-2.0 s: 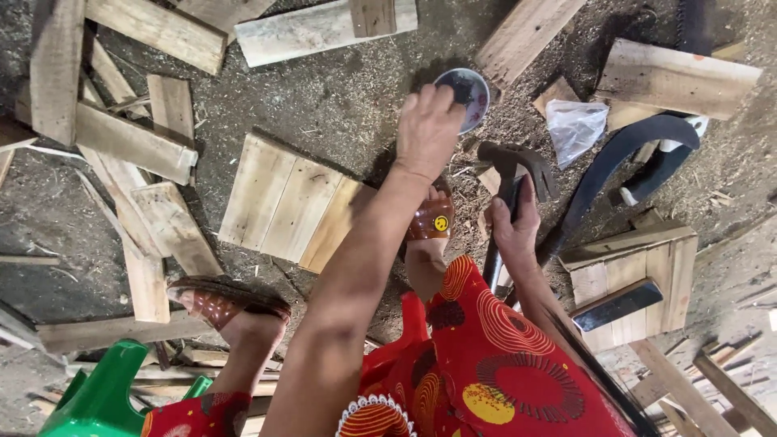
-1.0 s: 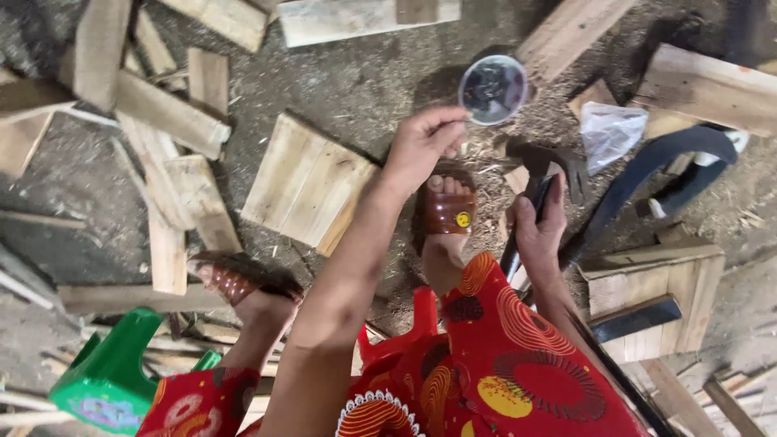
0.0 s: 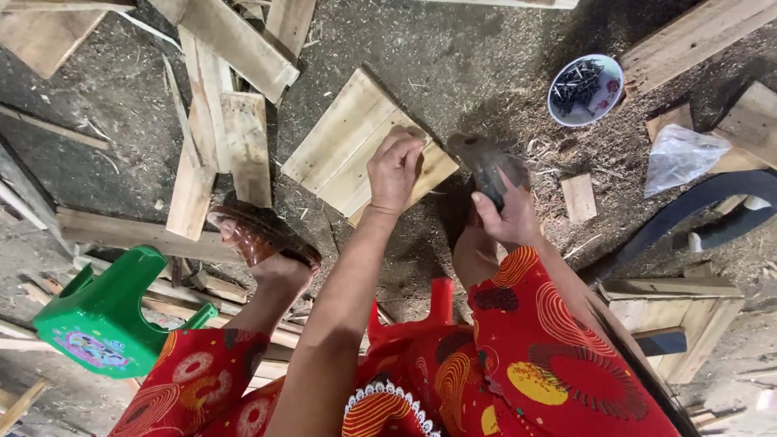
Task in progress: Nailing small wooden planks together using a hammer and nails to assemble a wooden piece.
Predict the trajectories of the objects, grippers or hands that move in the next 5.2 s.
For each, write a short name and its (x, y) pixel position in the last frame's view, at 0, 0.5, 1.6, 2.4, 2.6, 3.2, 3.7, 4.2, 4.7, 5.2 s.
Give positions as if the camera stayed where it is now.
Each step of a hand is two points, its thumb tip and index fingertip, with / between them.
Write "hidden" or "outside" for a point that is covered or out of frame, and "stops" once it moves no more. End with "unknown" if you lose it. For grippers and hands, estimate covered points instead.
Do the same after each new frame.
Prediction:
claw hammer: (488, 176) (486, 147) (490, 169) (469, 168) (450, 169) (437, 168) (464, 167) (458, 168) (456, 169) (472, 164)
left hand: (423, 142)/(427, 142) (424, 146)/(427, 145) (427, 143)/(430, 140) (422, 143)/(425, 140) (424, 142)/(425, 142) (413, 137)/(420, 143) (421, 138)/(421, 136) (420, 138)/(425, 139) (419, 137)/(424, 137) (440, 185)/(389, 123)
right hand: (472, 196)/(482, 169) (478, 151)/(481, 117) (469, 188)/(479, 156) (447, 190)/(459, 154) (448, 192)/(457, 155) (450, 189)/(446, 153) (459, 190)/(468, 153) (455, 191)/(463, 154) (455, 192)/(463, 156) (458, 187)/(468, 158)

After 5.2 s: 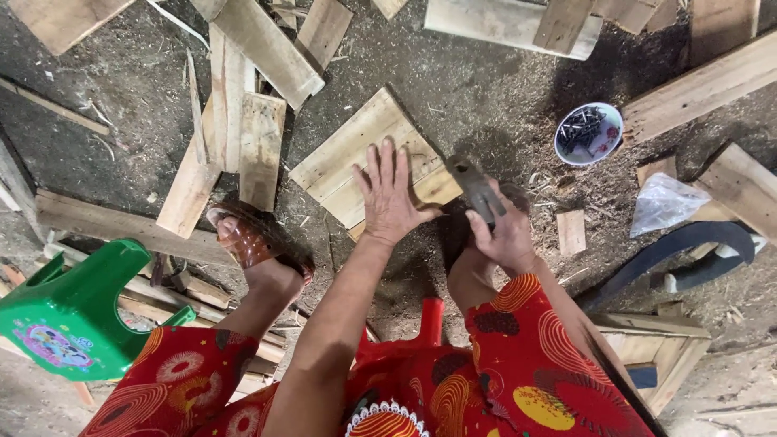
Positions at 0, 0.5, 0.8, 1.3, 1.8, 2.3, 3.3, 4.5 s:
claw hammer: (477, 192) (458, 186) (474, 192) (474, 200) (473, 193) (465, 196) (482, 189) (484, 198)
left hand: (444, 208)/(404, 145) (438, 213)/(406, 150) (437, 214)/(407, 151) (435, 201)/(407, 151) (435, 162)/(435, 162) (434, 170)/(423, 151) (428, 180)/(404, 146) (431, 165)/(431, 165)

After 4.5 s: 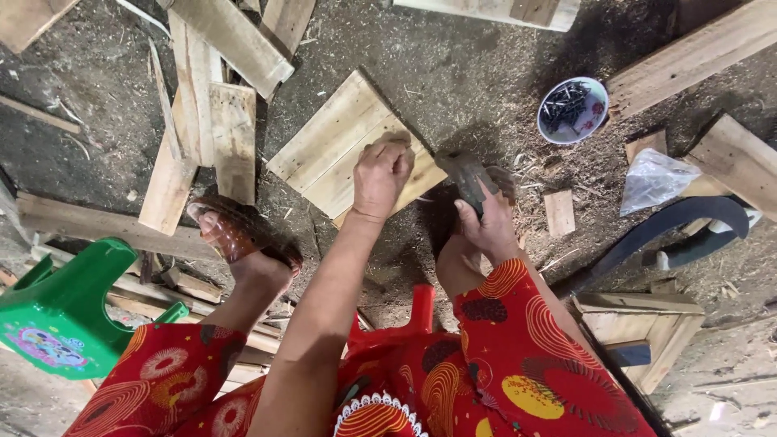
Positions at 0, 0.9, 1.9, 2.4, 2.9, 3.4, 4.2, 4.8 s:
claw hammer: (470, 182) (472, 186) (457, 176) (442, 178) (456, 176) (478, 166) (486, 174) (457, 182)
left hand: (412, 151)/(412, 150) (414, 156)/(414, 157) (411, 149)/(413, 151) (409, 147)/(413, 152) (419, 173)/(382, 130) (422, 180)/(377, 134) (427, 193)/(383, 138) (419, 201)/(390, 145)
right hand: (450, 203)/(463, 173) (456, 202)/(472, 169) (439, 203)/(454, 171) (448, 203)/(451, 168) (445, 202)/(457, 166) (458, 183)/(468, 159) (478, 183)/(486, 152) (447, 204)/(459, 174)

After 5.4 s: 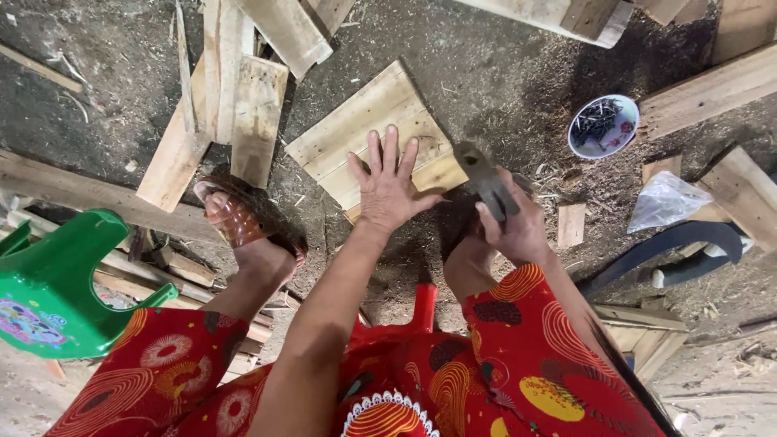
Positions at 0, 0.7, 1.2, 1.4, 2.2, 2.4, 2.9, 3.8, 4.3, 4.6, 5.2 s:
claw hammer: (487, 182) (501, 184) (482, 182) (463, 193) (470, 198) (464, 186) (464, 187) (478, 180) (472, 196) (462, 180) (476, 210)
left hand: (444, 193)/(416, 137) (454, 142)/(450, 146) (451, 181)/(420, 126) (444, 188)/(410, 131) stops
right hand: (476, 206)/(492, 170) (484, 206)/(506, 171) (466, 207)/(486, 168) (467, 207)/(476, 172) (479, 221)/(485, 183) (465, 197)/(458, 160) (459, 197)/(457, 159) (470, 197)/(472, 155) (467, 217)/(470, 179) (455, 194)/(452, 153) (482, 222)/(485, 185)

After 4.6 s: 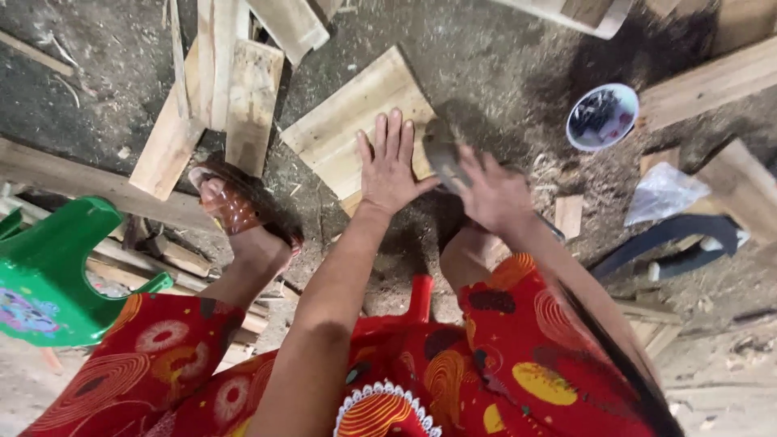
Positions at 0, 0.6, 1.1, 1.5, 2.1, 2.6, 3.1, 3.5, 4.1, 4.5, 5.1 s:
claw hammer: (459, 168) (474, 199) (461, 176) (534, 173) (459, 171) (522, 162) (549, 195) (549, 195) (549, 204) (548, 216) (548, 216)
wooden panel of joined planks: (359, 124) (359, 124) (359, 124) (359, 124) (359, 124) (359, 124) (369, 121) (383, 127) (384, 123) (381, 113) (381, 113)
short yellowish wooden plank: (401, 176) (401, 176) (401, 176) (401, 176) (401, 176) (401, 176) (401, 176) (401, 176) (401, 176) (423, 188) (422, 170)
left hand: (441, 179)/(407, 120) (441, 180)/(409, 121) (442, 182)/(409, 120) (443, 178)/(439, 130) (433, 188)/(407, 131) (443, 177)/(431, 129) (392, 105)/(361, 55) (410, 105)/(396, 77) (391, 105)/(373, 56) (401, 218)/(403, 185) (400, 207)/(397, 170)
right hand: (452, 183)/(449, 141) (479, 212)/(482, 174) (467, 207)/(472, 161) (507, 193)/(520, 170) (457, 191)/(459, 150) (495, 188)/(502, 175) (540, 208)/(568, 183) (534, 208)/(562, 185) (539, 216)/(563, 196) (462, 202)/(474, 161) (462, 169)/(468, 137)

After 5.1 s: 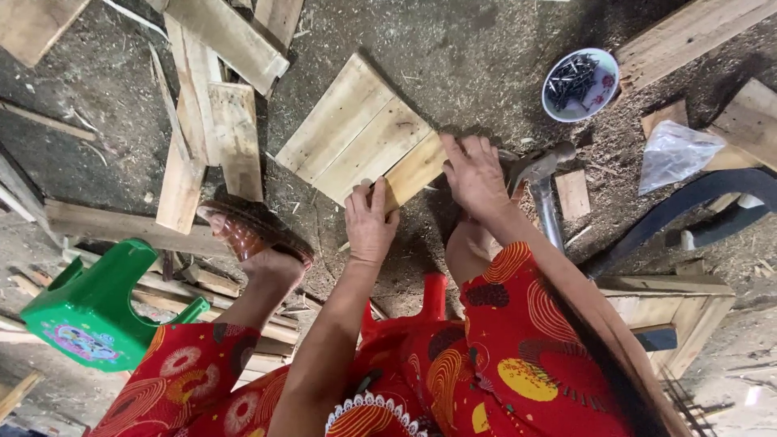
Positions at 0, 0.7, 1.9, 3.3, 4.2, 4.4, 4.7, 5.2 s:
right hand: (446, 168)/(445, 136) (444, 172)/(439, 138) (601, 79)/(596, 80) (603, 78)/(594, 73) (562, 98)/(577, 90) (563, 99)/(578, 93) (561, 92)/(574, 95) (598, 84)/(590, 76)

